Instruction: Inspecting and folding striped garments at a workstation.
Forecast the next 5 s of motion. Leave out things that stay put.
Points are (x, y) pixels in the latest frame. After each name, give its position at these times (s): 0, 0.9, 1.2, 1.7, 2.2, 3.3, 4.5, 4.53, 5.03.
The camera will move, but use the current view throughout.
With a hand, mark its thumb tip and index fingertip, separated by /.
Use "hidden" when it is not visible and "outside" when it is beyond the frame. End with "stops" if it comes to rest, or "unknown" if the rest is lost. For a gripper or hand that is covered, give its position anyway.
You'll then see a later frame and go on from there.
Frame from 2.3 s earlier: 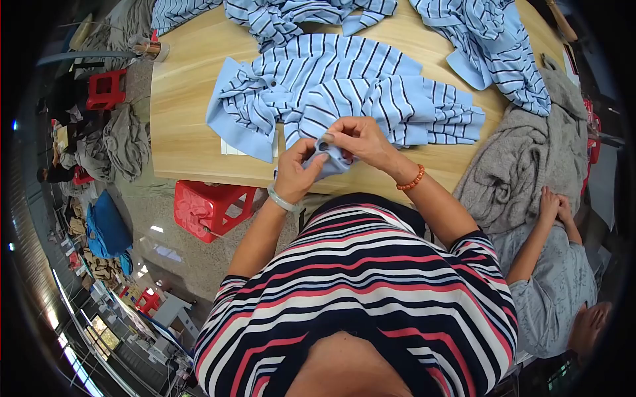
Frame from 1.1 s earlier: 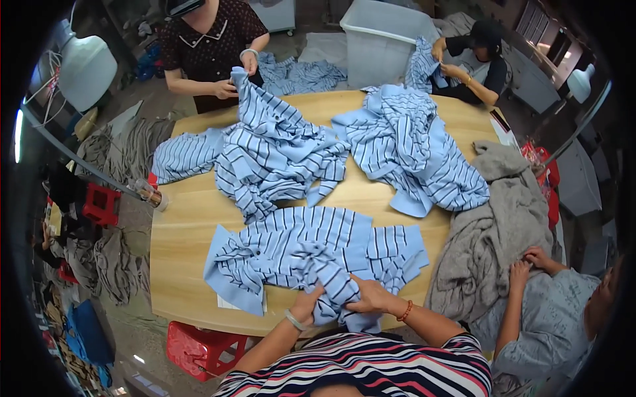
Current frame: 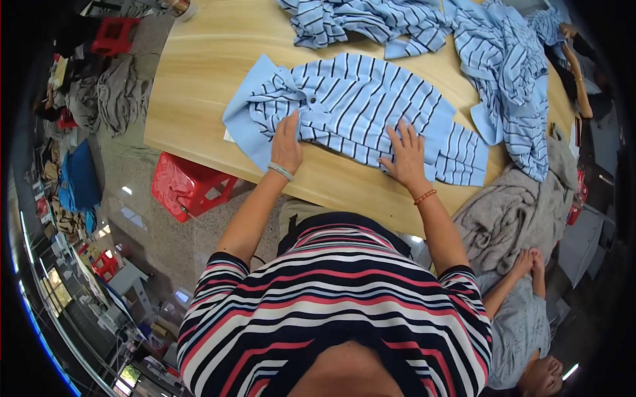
light blue striped polo shirt: (358, 109) (394, 125) (396, 123) (392, 124) (383, 121) (385, 125) (386, 129) (386, 130) (380, 134)
left hand: (295, 138)/(298, 116) (267, 144)/(272, 141) (266, 138)/(267, 131) (339, 160)/(334, 130) (330, 156)/(324, 151) (329, 153)/(328, 154) (319, 172)/(316, 167) (318, 172)/(315, 167) (325, 185)/(323, 175)
right hand: (384, 159)/(390, 126) (324, 141)/(325, 134) (323, 143)/(320, 136) (339, 144)/(334, 137) (337, 152)/(339, 152) (337, 160)/(339, 157) (345, 166)/(347, 165) (340, 167)/(341, 165) (333, 188)/(334, 186)

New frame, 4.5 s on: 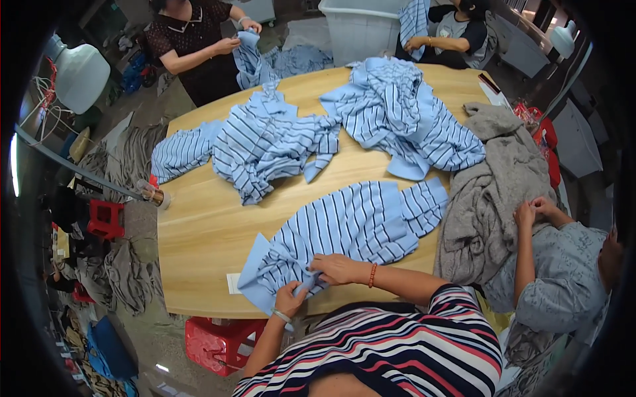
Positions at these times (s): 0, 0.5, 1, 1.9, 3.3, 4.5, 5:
light blue striped polo shirt: (340, 230) (335, 236) (340, 233) (355, 223) (361, 225) (350, 230) (352, 229)
left hand: (309, 287)/(306, 286) (319, 294)/(315, 289) (309, 268)/(306, 273) (310, 279)/(301, 283) (321, 272)/(320, 271) (321, 271)/(328, 270) (322, 271)/(323, 272)
right hand: (321, 275)/(322, 274) (321, 292)/(321, 290) (320, 291)/(318, 288) (316, 277)/(318, 273) (327, 270)/(328, 268) (329, 288)/(325, 285) (332, 284)/(329, 280)

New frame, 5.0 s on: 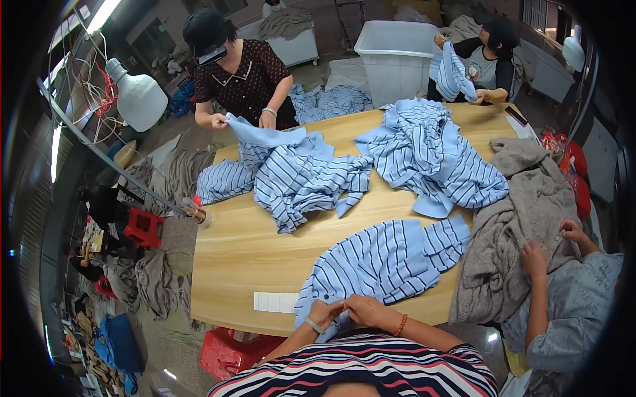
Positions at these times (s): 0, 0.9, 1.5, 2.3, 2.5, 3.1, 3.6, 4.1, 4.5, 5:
left hand: (341, 301)/(343, 302) (341, 306)/(340, 309) (338, 309)/(333, 315) (325, 317)/(327, 314) (322, 313)/(324, 313) (335, 320)/(334, 316) (333, 318)/(332, 315) (329, 322)/(327, 318) (330, 309)/(334, 311) (331, 311)/(332, 314)
right hand: (348, 312)/(346, 308) (347, 309)/(347, 304) (348, 310)/(347, 308) (338, 306)/(344, 303) (341, 305)/(345, 301) (335, 315)/(333, 311) (334, 316)/(333, 314) (333, 320)/(333, 318) stops

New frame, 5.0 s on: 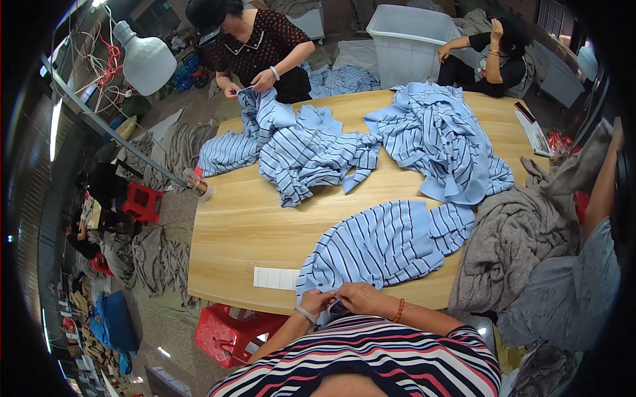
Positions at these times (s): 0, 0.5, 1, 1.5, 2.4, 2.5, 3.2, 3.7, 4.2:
left hand: (334, 290)/(335, 293) (333, 288)/(335, 288) (338, 293)/(333, 293) (338, 294)/(334, 296) (330, 300)/(330, 294) (331, 301)/(330, 295) (334, 281)/(334, 285) (323, 286)/(324, 284) (334, 288)/(333, 280)

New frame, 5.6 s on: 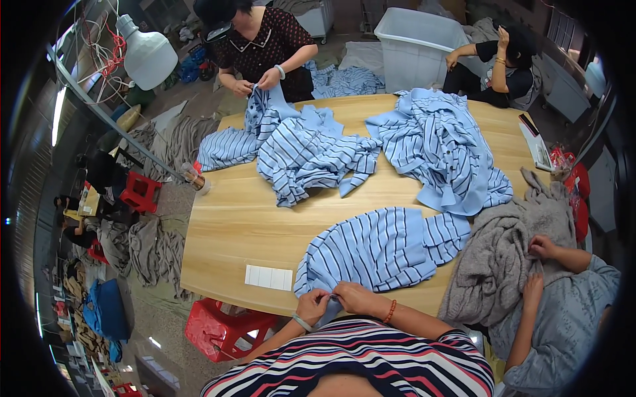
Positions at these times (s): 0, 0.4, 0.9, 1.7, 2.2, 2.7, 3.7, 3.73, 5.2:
light blue striped polo shirt: (372, 251) (370, 253) (354, 271) (346, 301) (370, 295) (389, 59) hidden hidden hidden
pile of light blue striped shirts: (439, 148) (439, 148) (439, 148) (439, 148) (439, 148) (439, 148) (435, 149) (436, 152) (346, 254)
left hand: (328, 296)/(329, 296) (327, 301)/(327, 295) (269, 296)/(267, 278) (327, 296)/(325, 285) (346, 291)/(351, 287) (386, 80)/(370, 74) (437, 167)/(435, 149) (434, 168)/(433, 150) (330, 272)/(333, 257)
right hand: (338, 298)/(337, 296) (337, 300)/(336, 298) (357, 277)/(352, 258) (343, 290)/(349, 277) (401, 265)/(404, 258) (469, 212)/(475, 201) (450, 193)/(462, 188) (448, 195)/(458, 191) (397, 237)/(399, 225)

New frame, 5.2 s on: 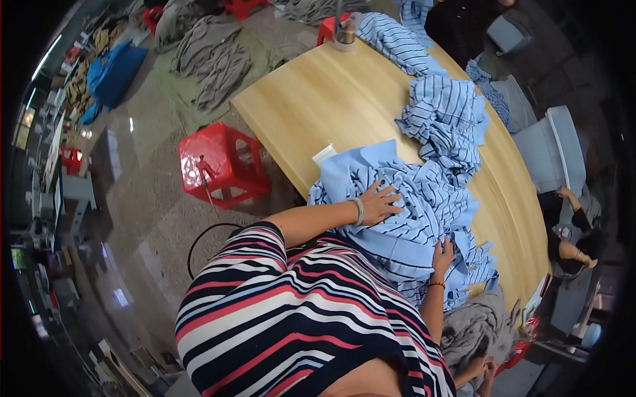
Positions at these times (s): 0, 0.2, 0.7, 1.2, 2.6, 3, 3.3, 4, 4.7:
pile of light blue striped shirts: (405, 218) (400, 219) (401, 223) (400, 224) (421, 237) (422, 234) (409, 229) (417, 210) (387, 185)
left hand: (381, 217)/(396, 210) (382, 218)/(396, 208) (365, 209)/(375, 195) (363, 229)/(369, 221) (372, 180)/(366, 177) (368, 190)/(363, 178) (352, 218)/(361, 192) (362, 219)/(359, 208) (329, 167)/(326, 144)
right hand: (436, 243)/(444, 237) (438, 243)/(445, 237) (438, 246)/(443, 243) (449, 267)/(446, 269) (371, 242)/(379, 222) (390, 262)/(390, 257) (395, 258)/(394, 255) (413, 266)/(415, 262) (343, 46)/(345, 38)

